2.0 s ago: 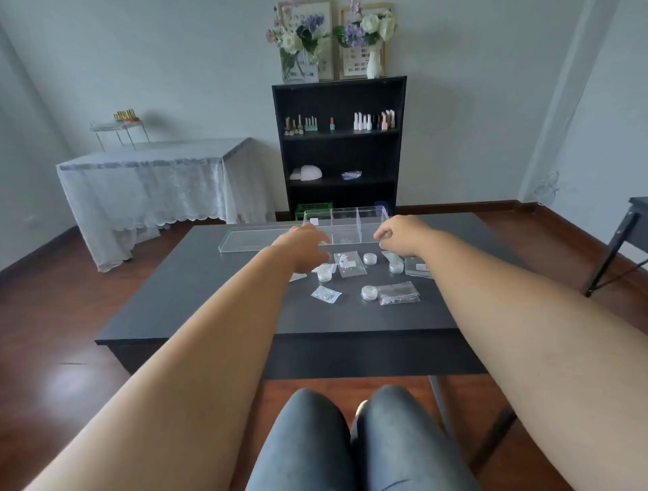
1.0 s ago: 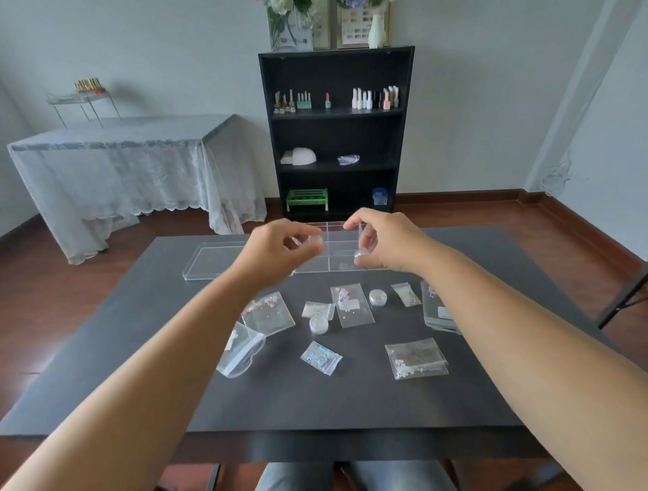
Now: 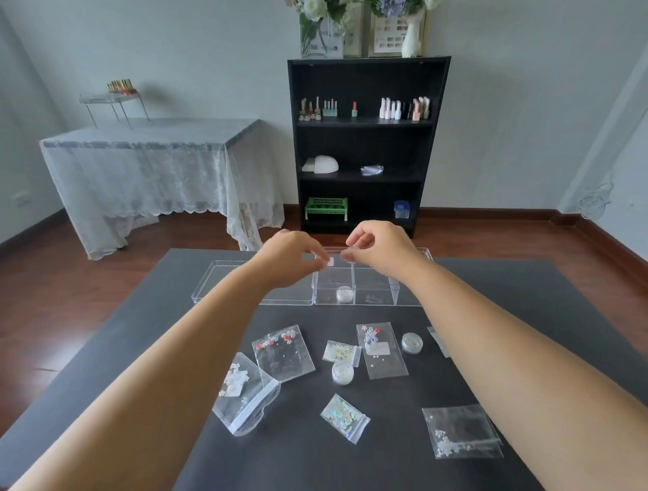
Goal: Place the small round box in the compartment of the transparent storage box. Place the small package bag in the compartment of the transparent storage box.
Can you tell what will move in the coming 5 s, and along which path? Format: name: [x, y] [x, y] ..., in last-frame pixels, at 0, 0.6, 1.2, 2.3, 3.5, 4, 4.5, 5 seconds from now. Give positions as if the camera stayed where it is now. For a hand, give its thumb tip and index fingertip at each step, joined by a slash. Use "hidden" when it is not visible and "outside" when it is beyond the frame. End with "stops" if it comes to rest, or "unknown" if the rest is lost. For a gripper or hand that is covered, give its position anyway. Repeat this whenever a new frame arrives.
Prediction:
small round clear jar: [349, 254] [328, 287] [332, 292] stops
small round clear jar: [342, 373] [342, 373] [342, 373] [333, 270] [349, 290] [349, 290] [349, 290] hidden
small round clear jar: [411, 343] [411, 343] [411, 343] [351, 264] [332, 289] [332, 289] [332, 289] hidden
small bag of iridescent glitter: [345, 418] [345, 418] [345, 418] [345, 418] [345, 418] [348, 417] [394, 369] [390, 284]
small bag of pale gold decorations: [342, 353] [342, 353] [342, 353] [342, 353] [342, 353] [344, 378] [347, 384] [358, 280]
left hand: [328, 261]/[330, 259] [333, 293]/[318, 244] [342, 365]/[347, 329] [339, 275]/[333, 262] [354, 352]/[348, 347] [353, 382]/[354, 350] [355, 376]/[359, 361] [351, 270]/[358, 268]
right hand: [338, 255]/[347, 246] [320, 282]/[322, 281] [403, 302]/[392, 305] [344, 271]/[344, 261] [406, 342]/[407, 349] [342, 426]/[354, 416] [407, 367]/[397, 367] [398, 266]/[375, 272]

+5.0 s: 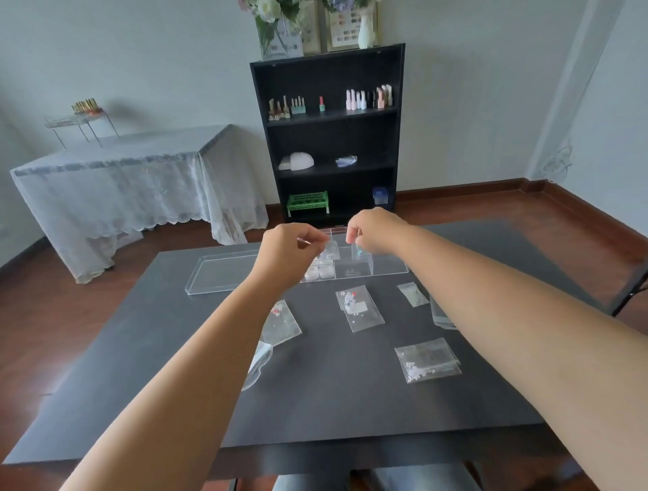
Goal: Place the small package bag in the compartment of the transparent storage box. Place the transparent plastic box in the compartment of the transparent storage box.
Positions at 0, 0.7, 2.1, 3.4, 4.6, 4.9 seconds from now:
small bag of pale gold decorations: [328, 249] [357, 267] hidden hidden hidden hidden
small bag of white decorations: [413, 295] [413, 295] [375, 240] [354, 264] hidden hidden
small bag of orange decorations: [508, 351] [508, 351] [498, 345] [359, 231] [348, 260] [348, 260]
flat clear plastic case with label: [441, 314] [441, 314] [441, 314] [441, 314] [462, 308] [450, 246]
left hand: [322, 242]/[328, 239] [360, 235]/[369, 236] [372, 237]/[373, 230] [333, 237]/[340, 229] [425, 316]/[411, 296] [407, 300]/[395, 285]
right hand: [366, 236]/[346, 244] [451, 248]/[430, 252] [503, 371]/[497, 336] [360, 224]/[355, 218] [450, 306]/[451, 291] [459, 234]/[455, 232]

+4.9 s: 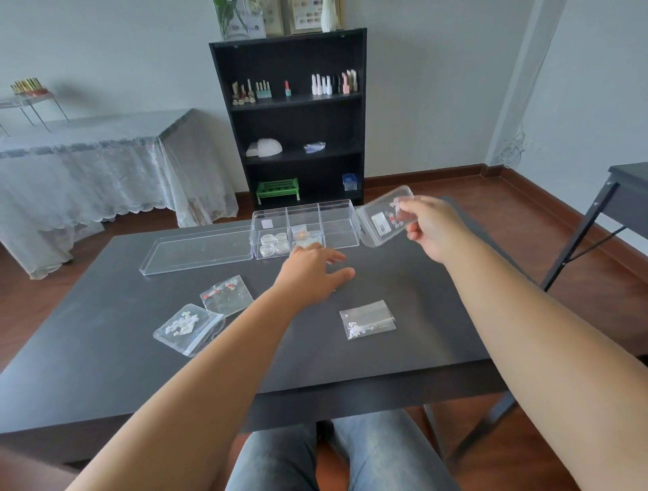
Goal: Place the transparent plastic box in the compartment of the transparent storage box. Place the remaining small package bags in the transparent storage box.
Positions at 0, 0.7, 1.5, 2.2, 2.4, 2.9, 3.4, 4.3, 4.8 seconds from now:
flat clear plastic case with label: [386, 216] [353, 200] [344, 191] [341, 181] [342, 191] [332, 212] [340, 230] [337, 226] [337, 226]
flat clear plastic case of white flowers: [188, 329] [185, 344] [277, 218] [339, 193] [342, 203] [335, 223] [341, 236] stops
left hand: [352, 268]/[344, 256] [210, 344]/[219, 303] [268, 212]/[275, 207] [331, 190]/[310, 186] [323, 215]/[312, 200] [316, 220]/[312, 203] [317, 219]/[315, 205] [239, 297]/[234, 276] [243, 312]/[227, 301]
right hand: [399, 206]/[396, 205] [357, 212]/[373, 183] [338, 213]/[349, 192] [349, 194]/[351, 191] [357, 195]/[354, 185] [350, 217]/[338, 180] [337, 222]/[340, 206] [299, 271]/[305, 253] [300, 298]/[301, 277]

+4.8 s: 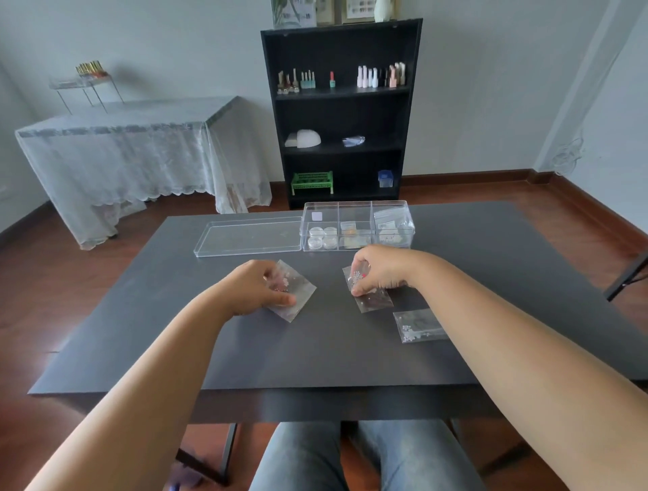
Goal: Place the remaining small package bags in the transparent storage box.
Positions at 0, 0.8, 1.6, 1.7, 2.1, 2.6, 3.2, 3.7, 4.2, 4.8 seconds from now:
clear bag with red and silver charms: [289, 291] [360, 211] [400, 223] [400, 223] [397, 226] [394, 220] [394, 220] [394, 220] [396, 208] [398, 220]
clear bag of charms with white label: [368, 288] [396, 211] [399, 236] hidden hidden hidden hidden hidden hidden hidden
clear bag of white beads: [419, 325] [419, 325] [419, 325] [419, 325] [419, 325] [425, 326] [393, 277] [407, 281] stops
left hand: [294, 303]/[278, 290] [352, 209]/[367, 198] [378, 209]/[393, 206] [384, 213]/[389, 200] [379, 209]/[381, 208] [378, 213]/[368, 197] [357, 210]/[357, 211] [378, 211]/[374, 214] [374, 194]/[389, 198] [377, 210]/[388, 216]
right hand: [351, 295]/[351, 273] [402, 204]/[399, 188] [403, 212]/[399, 201] [403, 213]/[393, 209] [410, 206]/[395, 213] [421, 327]/[419, 305] [412, 308]/[405, 288] [393, 279]/[396, 254] [410, 283]/[399, 254] [406, 283]/[400, 256]

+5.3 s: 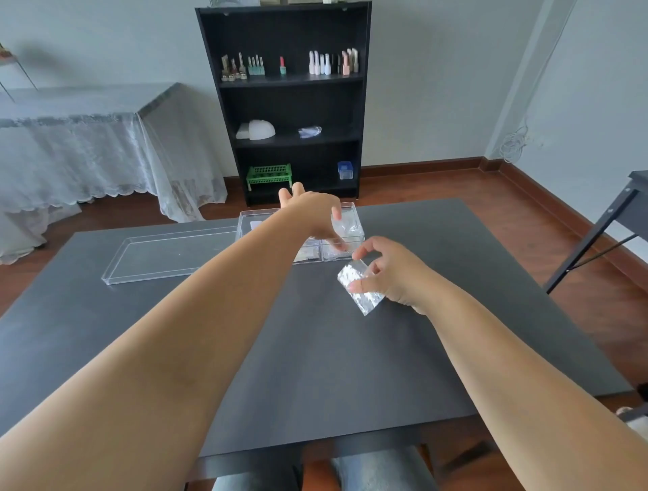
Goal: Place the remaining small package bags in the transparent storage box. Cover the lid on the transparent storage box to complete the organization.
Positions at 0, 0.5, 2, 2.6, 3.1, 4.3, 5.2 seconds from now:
clear bag of white beads: [361, 286] [355, 203] [331, 229] stops
clear rectangular lid: [172, 255] [172, 255] [167, 256] [132, 208] [227, 175] [294, 219] [292, 225]
left hand: [355, 248]/[339, 221] [316, 214]/[311, 211] [103, 271]/[100, 256] [46, 245]/[41, 216] [143, 206]/[151, 194] [236, 221]/[230, 231] [235, 234]/[235, 231]
right hand: [348, 287]/[356, 261] [348, 202]/[362, 196] [221, 220]/[211, 231] [213, 196]/[209, 176] [298, 173]/[294, 154] [350, 212]/[347, 205] [350, 223]/[347, 214]

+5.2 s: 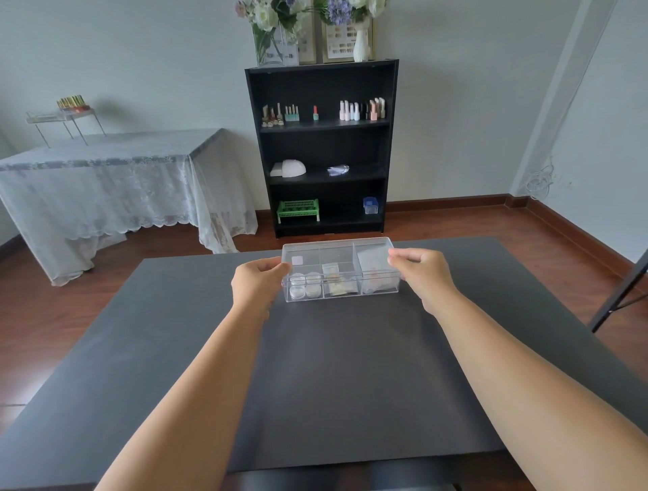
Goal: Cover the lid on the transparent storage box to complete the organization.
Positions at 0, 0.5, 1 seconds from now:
left hand: [289, 264]/[288, 261] [300, 249]/[290, 236] [323, 257]/[311, 238]
right hand: [391, 257]/[388, 249] [383, 242]/[378, 234] [360, 250]/[362, 235]

